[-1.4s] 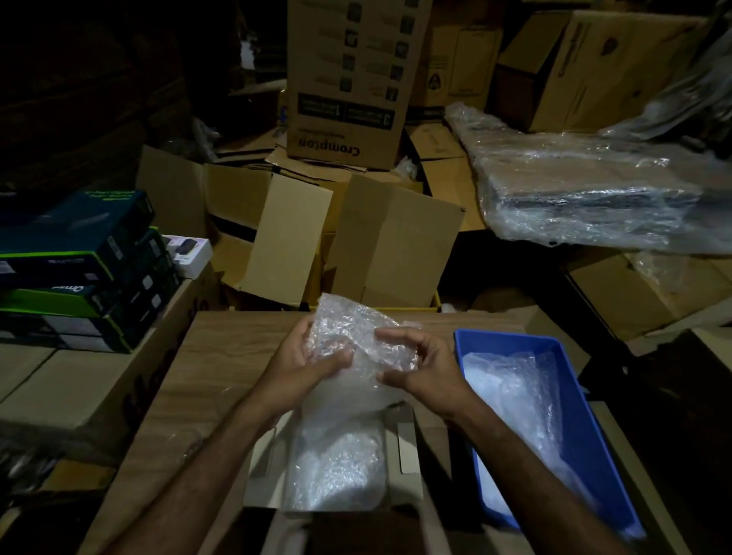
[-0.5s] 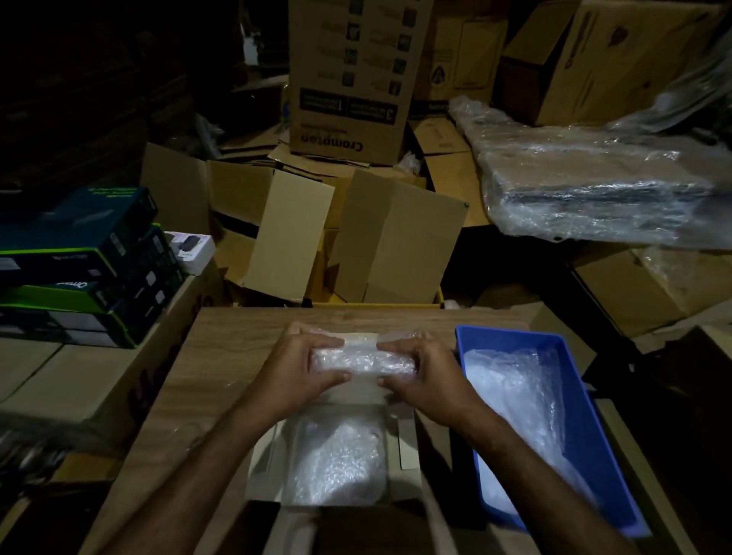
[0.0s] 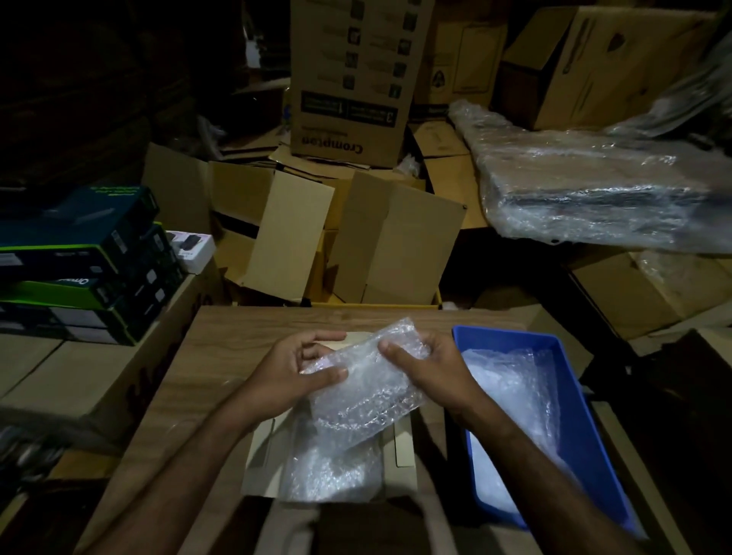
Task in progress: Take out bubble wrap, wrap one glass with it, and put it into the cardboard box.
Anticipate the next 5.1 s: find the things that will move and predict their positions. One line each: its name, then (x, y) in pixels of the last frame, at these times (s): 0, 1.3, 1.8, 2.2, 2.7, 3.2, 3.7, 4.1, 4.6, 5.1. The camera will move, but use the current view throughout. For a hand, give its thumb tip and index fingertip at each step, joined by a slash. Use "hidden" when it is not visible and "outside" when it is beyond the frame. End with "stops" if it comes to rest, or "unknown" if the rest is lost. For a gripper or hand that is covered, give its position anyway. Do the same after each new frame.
bubble wrap sheet: (366, 383) (365, 449) (346, 422) (318, 417) (273, 393) (270, 385) (268, 363) (319, 367) (352, 372) (342, 395)
small clear glass: (236, 399) (236, 399) (236, 399) (236, 399) (236, 399) (228, 393) (254, 367) (313, 374) (351, 374) (342, 397)
left hand: (346, 374)/(346, 338) (327, 421)/(345, 418) (324, 419)/(323, 385) (291, 402)/(309, 404) (247, 399)/(244, 384) (242, 406)/(239, 387) (271, 387)/(258, 344) (335, 393)/(328, 346) (369, 403)/(349, 354) (356, 427)/(341, 378)
right hand: (383, 345)/(384, 347) (387, 433)/(370, 425) (356, 417)/(357, 390) (337, 414)/(327, 408) (291, 394)/(284, 384) (281, 390)/(279, 379) (288, 371)/(277, 357) (342, 360)/(335, 348) (385, 388)/(353, 375) (360, 401)/(347, 392)

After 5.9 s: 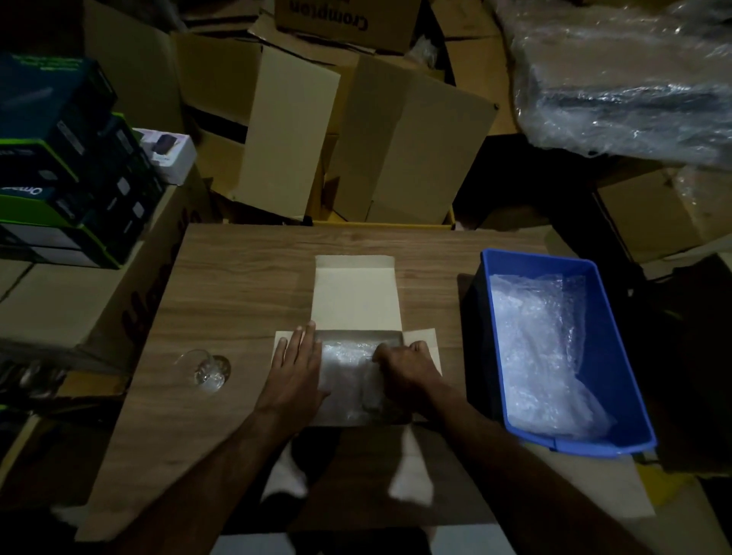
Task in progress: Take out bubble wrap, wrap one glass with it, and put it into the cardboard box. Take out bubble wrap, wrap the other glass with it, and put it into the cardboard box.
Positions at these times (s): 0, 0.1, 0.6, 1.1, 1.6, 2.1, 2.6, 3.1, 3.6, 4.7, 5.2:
small clear glass: (375, 385) (374, 383) (388, 392) stops
bubble wrap sheet: (542, 349) (542, 349) (542, 349) (542, 349) (542, 349) (542, 349) (542, 349) (565, 336) (539, 316) (370, 346) (370, 329)
left hand: (326, 401)/(312, 345) (326, 399)/(313, 343) (330, 388)/(321, 339) (410, 334)/(402, 285) (539, 347)/(526, 298) (525, 352)/(524, 305) (524, 354)/(523, 306) (538, 352)/(549, 296) (529, 297)/(551, 261) (333, 274)/(325, 274) (337, 350)/(327, 278)
right hand: (388, 379)/(377, 359) (374, 394)/(378, 355) (371, 396)/(373, 345) (451, 330)/(459, 288) (539, 388)/(557, 334) (531, 386)/(531, 343) (545, 368)/(533, 347) (589, 352)/(575, 326) (558, 334)/(576, 272) (397, 288)/(388, 297) (413, 329)/(431, 263)

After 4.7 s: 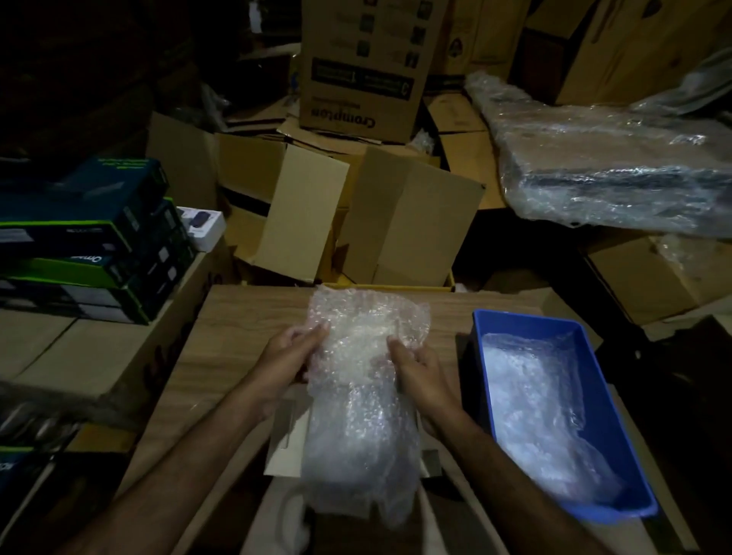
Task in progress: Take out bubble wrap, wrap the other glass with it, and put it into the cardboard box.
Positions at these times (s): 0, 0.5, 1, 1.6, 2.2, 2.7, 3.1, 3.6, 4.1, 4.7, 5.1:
bubble wrap sheet: (364, 395) (363, 378) (368, 381) (370, 377) (361, 384) (363, 381) (356, 402) (364, 400) (371, 407) (360, 410) (357, 407)
left hand: (332, 328)/(327, 330) (334, 397)/(328, 333) (337, 385)/(335, 334) (333, 337)/(330, 328) (348, 362)/(341, 326) (339, 416)/(335, 352) (340, 398)/(330, 392) (332, 386)/(327, 392) (354, 438)/(350, 409) (341, 405)/(347, 393) (340, 412)/(345, 399)
right hand: (388, 342)/(381, 350) (402, 379)/(417, 320) (405, 399)/(412, 348) (396, 374)/(407, 348) (423, 338)/(378, 349) (387, 406)/(411, 330) (388, 383)/(389, 378) (390, 393)/(391, 371) (391, 384)/(386, 364) (378, 412)/(388, 396) (363, 420)/(364, 400)

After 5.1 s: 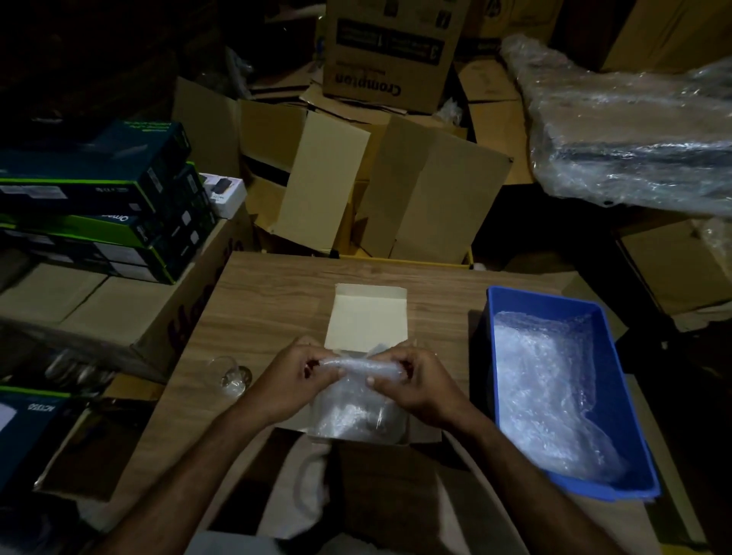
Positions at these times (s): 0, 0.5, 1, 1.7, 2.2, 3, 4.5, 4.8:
bubble wrap sheet: hidden hidden hidden (348, 375) hidden hidden (381, 387) (380, 393)
small clear glass: (386, 405) (386, 405) (386, 405) (386, 405) (386, 405) (386, 405) (382, 387) (375, 395)
bubble wrap sheet: (361, 370) (346, 378) (302, 369) (251, 352) (250, 352) (322, 366) (347, 396) (346, 395)
small clear glass: (230, 377) (230, 377) (230, 377) (218, 373) (237, 358) (318, 367) (347, 397) (345, 395)
left hand: (345, 373)/(350, 361) (322, 375)/(337, 362) (277, 374)/(278, 361) (233, 386)/(217, 358) (256, 372)/(239, 341) (330, 388)/(320, 344) (343, 416)/(353, 384) (334, 413)/(340, 387)
right hand: (366, 382)/(369, 364) (368, 370)/(352, 363) (314, 366)/(312, 351) (265, 355)/(265, 342) (269, 351)/(259, 341) (325, 363)/(315, 360) (372, 405)/(386, 367) (370, 409)/(373, 364)

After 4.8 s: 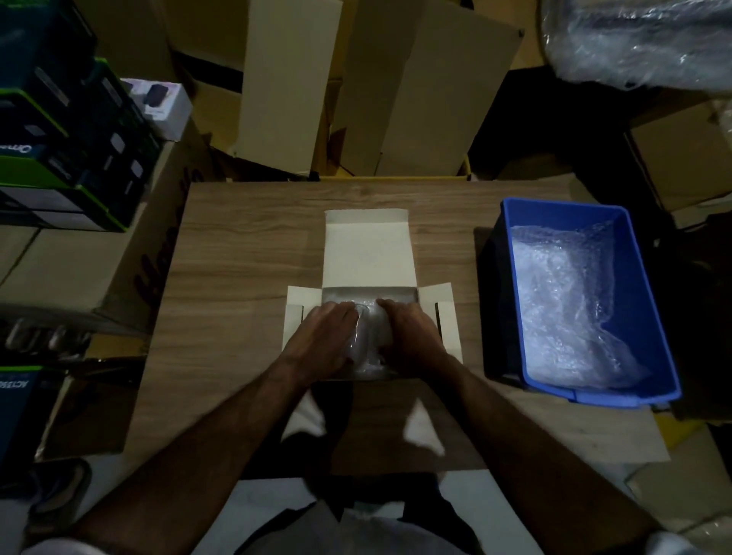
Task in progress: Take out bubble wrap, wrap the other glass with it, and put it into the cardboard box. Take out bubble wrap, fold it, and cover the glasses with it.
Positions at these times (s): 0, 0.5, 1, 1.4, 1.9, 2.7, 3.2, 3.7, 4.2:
left hand: (344, 356)/(347, 328) (339, 354)/(343, 326) (348, 341)/(360, 327) (361, 353)/(358, 332) (370, 339)/(367, 306) (561, 304)/(547, 259) (532, 307)/(540, 268) stops
right hand: (383, 348)/(381, 299) (396, 347)/(390, 315) (393, 353)/(392, 326) (397, 366)/(385, 308) (418, 328)/(420, 278) (565, 369)/(569, 304) (563, 335)/(550, 327) (587, 333)/(574, 320) (573, 318)/(573, 297)

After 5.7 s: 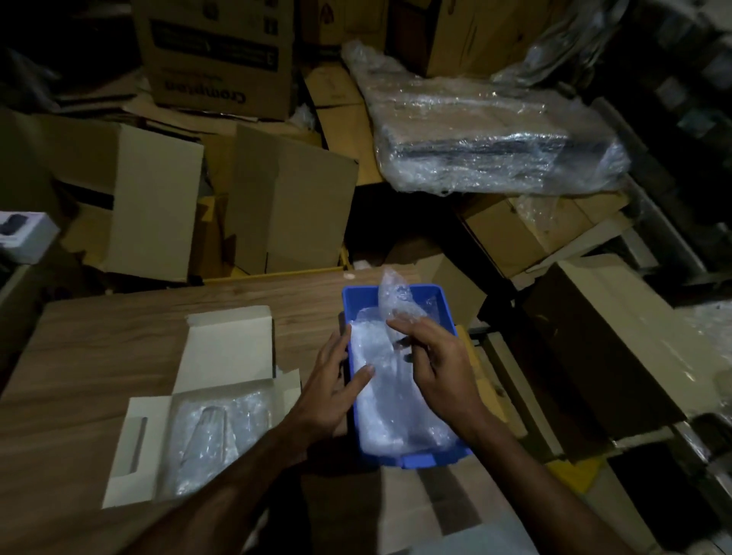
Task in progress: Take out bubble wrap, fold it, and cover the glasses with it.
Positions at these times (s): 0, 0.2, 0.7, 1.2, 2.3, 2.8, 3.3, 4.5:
bubble wrap sheet: (401, 343) (373, 340) (259, 356) (213, 385) (221, 387) (207, 388) (210, 382) (200, 393)
left hand: (374, 367)/(358, 325) (350, 319)/(362, 311) (209, 337)/(209, 295) (147, 373)/(167, 344) (146, 387)/(166, 362) (147, 398)/(149, 350) (146, 369)/(148, 375) (186, 381)/(178, 331)
right hand: (420, 340)/(396, 318) (402, 310)/(377, 288) (302, 325)/(310, 294) (281, 335)/(253, 339) (301, 333)/(293, 338) (271, 377)/(277, 336) (280, 351)/(289, 356) (229, 380)/(233, 324)

